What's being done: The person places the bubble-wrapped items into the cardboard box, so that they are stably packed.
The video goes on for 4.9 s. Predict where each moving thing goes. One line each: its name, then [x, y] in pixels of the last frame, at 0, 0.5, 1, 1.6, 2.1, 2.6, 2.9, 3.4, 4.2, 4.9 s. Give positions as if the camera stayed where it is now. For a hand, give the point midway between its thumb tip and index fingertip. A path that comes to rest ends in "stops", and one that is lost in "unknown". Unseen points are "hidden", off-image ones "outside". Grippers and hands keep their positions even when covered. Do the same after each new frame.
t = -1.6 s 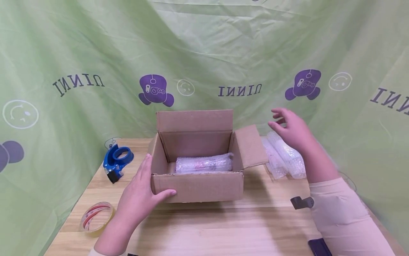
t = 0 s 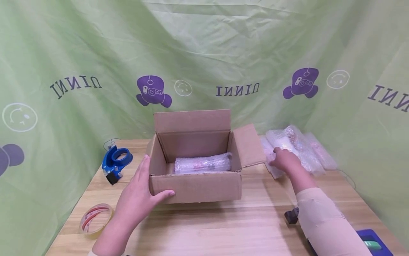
bubble-wrapped pink flat item: [270, 156] [273, 151] [271, 133] [260, 109] [231, 113] [199, 145] [197, 162] [200, 168] stops
right hand: [274, 158] [276, 151] [279, 134] [274, 113] [246, 116] [215, 144] [211, 158] [211, 166] [210, 161] [261, 105]

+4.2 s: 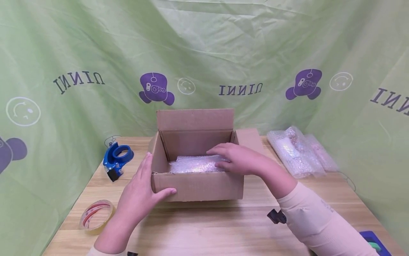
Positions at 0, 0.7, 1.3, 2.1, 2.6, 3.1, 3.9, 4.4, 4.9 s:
bubble-wrapped white item: [288, 152] [288, 152] [288, 152] [285, 152] [285, 152] [285, 151] [285, 134] [272, 113] [236, 98]
right hand: [212, 160] [265, 105] [285, 136] [291, 151] [290, 152] [291, 151] [292, 136] [283, 116] [253, 104]

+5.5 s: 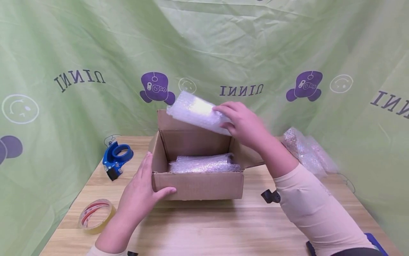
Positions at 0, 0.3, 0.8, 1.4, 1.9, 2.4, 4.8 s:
bubble-wrapped white item: [201, 114] [195, 130] [195, 150] [197, 152] stops
bubble-wrapped orange patterned item: [303, 151] [303, 151] [303, 151] [303, 151] [303, 151] [303, 151] [297, 141]
right hand: [216, 118] [208, 131] [204, 146] [203, 153] [206, 140] [248, 112] [311, 151]

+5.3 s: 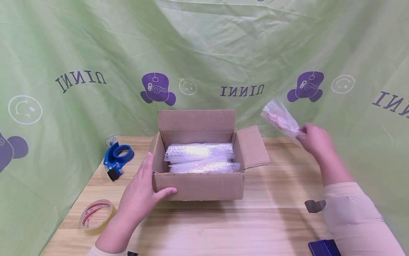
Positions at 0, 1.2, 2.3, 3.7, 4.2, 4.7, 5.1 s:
bubble-wrapped orange patterned item: [283, 121] [203, 128] [195, 144] [198, 142] stops
bubble-wrapped slim pink item: [324, 156] [324, 156] [324, 156] hidden [319, 151] [319, 154] [310, 146]
right hand: [301, 134] [231, 131] [215, 147] [310, 140] [327, 162] [330, 165] [320, 154]

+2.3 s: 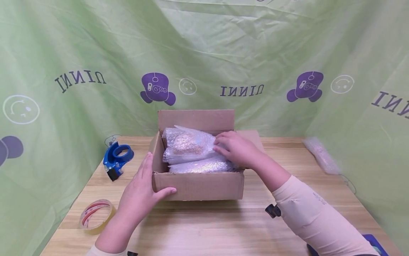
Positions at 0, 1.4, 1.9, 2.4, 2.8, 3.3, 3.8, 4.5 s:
bubble-wrapped slim pink item: [322, 155] hidden [319, 151] [318, 154] [309, 146] [286, 120] [254, 107] [205, 157]
right hand: [215, 147] [309, 140] [326, 162] [329, 165] [319, 154] [296, 129] [271, 120] [224, 158]

